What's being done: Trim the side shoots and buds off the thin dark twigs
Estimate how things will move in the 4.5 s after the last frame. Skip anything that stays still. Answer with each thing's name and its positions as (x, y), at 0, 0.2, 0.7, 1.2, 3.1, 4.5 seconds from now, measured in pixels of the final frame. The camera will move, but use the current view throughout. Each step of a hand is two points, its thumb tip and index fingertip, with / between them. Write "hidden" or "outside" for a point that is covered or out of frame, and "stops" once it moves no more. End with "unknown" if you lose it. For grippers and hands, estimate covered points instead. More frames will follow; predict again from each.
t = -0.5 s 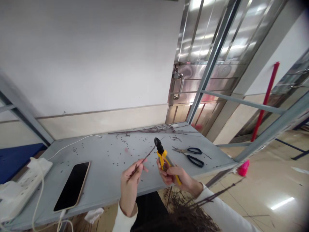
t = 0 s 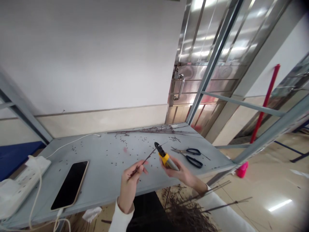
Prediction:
yellow-handled cutting pliers: (164, 157) (168, 151) (167, 164) (216, 147) (168, 153) (168, 153)
bunch of thin dark twigs: (140, 166) (144, 170) (130, 166) (136, 165) (141, 183) (148, 164)
left hand: (145, 165)/(148, 163) (148, 166)/(152, 166) (137, 160)/(140, 161) (141, 161)/(144, 162) (125, 153)/(125, 149) (151, 166)/(147, 154)
right hand: (167, 172)/(163, 165) (170, 160)/(167, 148) (173, 173)/(166, 164) (197, 149)/(199, 147) unknown

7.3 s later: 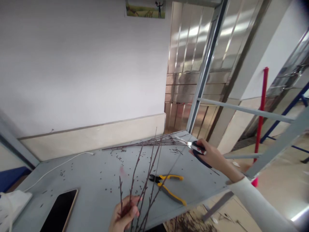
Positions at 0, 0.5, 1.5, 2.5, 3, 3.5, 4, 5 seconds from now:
dark blue-handled scissors: (194, 148) (184, 156) hidden (185, 165) (182, 164) (181, 164) (182, 166) (178, 183)
bunch of thin dark twigs: (138, 200) (136, 204) (137, 211) (136, 214) (141, 206) (149, 192) (148, 189) (140, 188)
left hand: (136, 205)/(140, 200) (134, 211)/(137, 206) (137, 216)/(139, 211) (139, 217)/(144, 215) (144, 207)/(147, 198) (155, 182)/(154, 169) (151, 178)/(152, 171) (143, 176)/(143, 174)
right hand: (192, 152)/(196, 148) (177, 162)/(178, 150) unknown

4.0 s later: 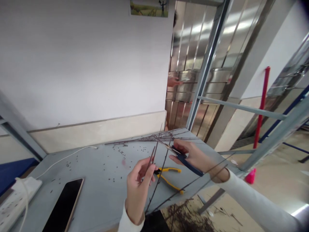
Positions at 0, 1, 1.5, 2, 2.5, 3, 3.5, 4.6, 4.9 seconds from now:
dark blue-handled scissors: (180, 155) hidden hidden (192, 181) hidden (196, 191) hidden (199, 171) (193, 167)
bunch of thin dark twigs: (149, 174) (142, 174) (149, 176) (153, 180) (152, 183) (150, 181) (155, 184) (137, 178) (141, 178)
left hand: (152, 164)/(153, 160) (145, 163)/(145, 162) (151, 174)/(154, 175) (155, 183)/(160, 180) (152, 182)/(160, 178) (154, 177)/(158, 177) (154, 181)/(162, 176) (139, 170)/(138, 168) (142, 169)/(140, 169)
right hand: (169, 158)/(180, 154) (162, 171)/(175, 170) (172, 177)/(181, 172) (177, 171)/(187, 170) (177, 173)/(187, 169) (176, 173)/(190, 165) (176, 170)/(184, 166) (196, 168)/(199, 166) (182, 169)/(182, 164)

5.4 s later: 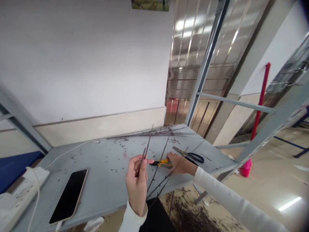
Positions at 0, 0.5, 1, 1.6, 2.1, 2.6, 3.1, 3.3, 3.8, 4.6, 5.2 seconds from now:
yellow-handled cutting pliers: (161, 163) (167, 146) (164, 148) (162, 148) (163, 162) (165, 155) (169, 156) (168, 160) (164, 163) (174, 168) (171, 174)
bunch of thin dark twigs: (142, 165) (143, 165) (144, 166) (147, 165) (139, 166) (141, 164) (142, 168) (145, 169) (145, 169) (141, 174) (143, 173)
left hand: (144, 159)/(144, 160) (147, 160)/(147, 163) (148, 161)/(149, 166) (152, 158)/(151, 161) (146, 155)/(148, 153) (147, 157)/(150, 157) (151, 157)/(152, 162) (154, 158)/(155, 165) (153, 158)/(153, 164) (154, 170)/(149, 173) (153, 160)/(151, 167)
right hand: (169, 171)/(167, 161) (168, 154)/(164, 145) (168, 155)/(164, 147) (162, 153)/(162, 143) (169, 174)/(161, 170) (168, 163)/(165, 153) (171, 160)/(170, 149) (166, 165)/(165, 155) (162, 173)/(161, 166) (175, 166)/(173, 153) (174, 171)/(166, 182)

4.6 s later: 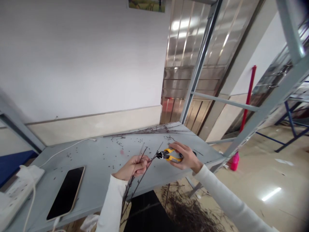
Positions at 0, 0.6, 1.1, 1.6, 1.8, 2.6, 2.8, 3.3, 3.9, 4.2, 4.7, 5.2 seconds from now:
yellow-handled cutting pliers: (168, 155) (165, 157) (169, 153) (170, 167) (167, 162) (162, 150) (164, 155) (172, 171) (201, 156) (181, 150) (164, 153) (164, 156)
bunch of thin dark twigs: (138, 168) (140, 166) (133, 167) (135, 166) (138, 166) (142, 162) (139, 162) (139, 159) (139, 164) (140, 162) (144, 163) (145, 164)
left hand: (150, 163)/(145, 167) (149, 154)/(147, 161) (145, 158)/(143, 163) (148, 161)/(146, 164) (149, 158)/(147, 162) (142, 158)/(146, 154) (139, 156)/(143, 153) (143, 153)/(147, 151) (145, 152)/(144, 152) (147, 153)/(147, 151) (155, 162)/(153, 155) (155, 161)/(152, 156)
right hand: (169, 160)/(167, 147) (168, 163)/(161, 174) (172, 159)/(172, 148) (168, 182)/(163, 173) (172, 174)/(161, 180) (167, 158)/(168, 148) (169, 161)/(167, 151) (170, 186)/(165, 178) (194, 156)/(188, 154) (174, 155)/(175, 155) (165, 163)/(168, 157) (169, 152)/(170, 150)

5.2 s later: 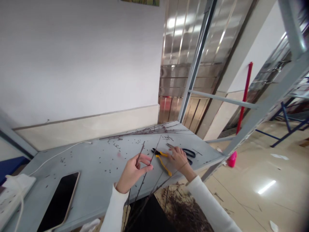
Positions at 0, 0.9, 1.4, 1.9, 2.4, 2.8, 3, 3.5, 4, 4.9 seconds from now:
dark blue-handled scissors: (184, 153) (188, 149) (185, 157) (182, 169) (177, 167) (179, 169) (181, 170) (180, 171) (180, 169) (189, 156)
bunch of thin dark twigs: (142, 169) (140, 170) (144, 170) (142, 171) (141, 170) (142, 168) (149, 171) (150, 171) (144, 172) (133, 166)
left hand: (152, 166)/(150, 160) (151, 168)/(148, 164) (152, 165)/(150, 163) (152, 166)/(150, 165) (151, 168)/(153, 167) (146, 164)/(151, 165) (148, 168)/(154, 166) (148, 172)/(152, 167) (151, 167)/(153, 166) (141, 160)/(141, 157)
right hand: (168, 153)/(169, 151) (194, 154)/(191, 147) (176, 157)/(184, 155) (172, 166)/(179, 162) (168, 166)/(180, 163) (170, 166)/(185, 166) (171, 169)/(183, 167) (172, 168)/(188, 170) (172, 169)/(180, 167) (185, 158)/(189, 156)

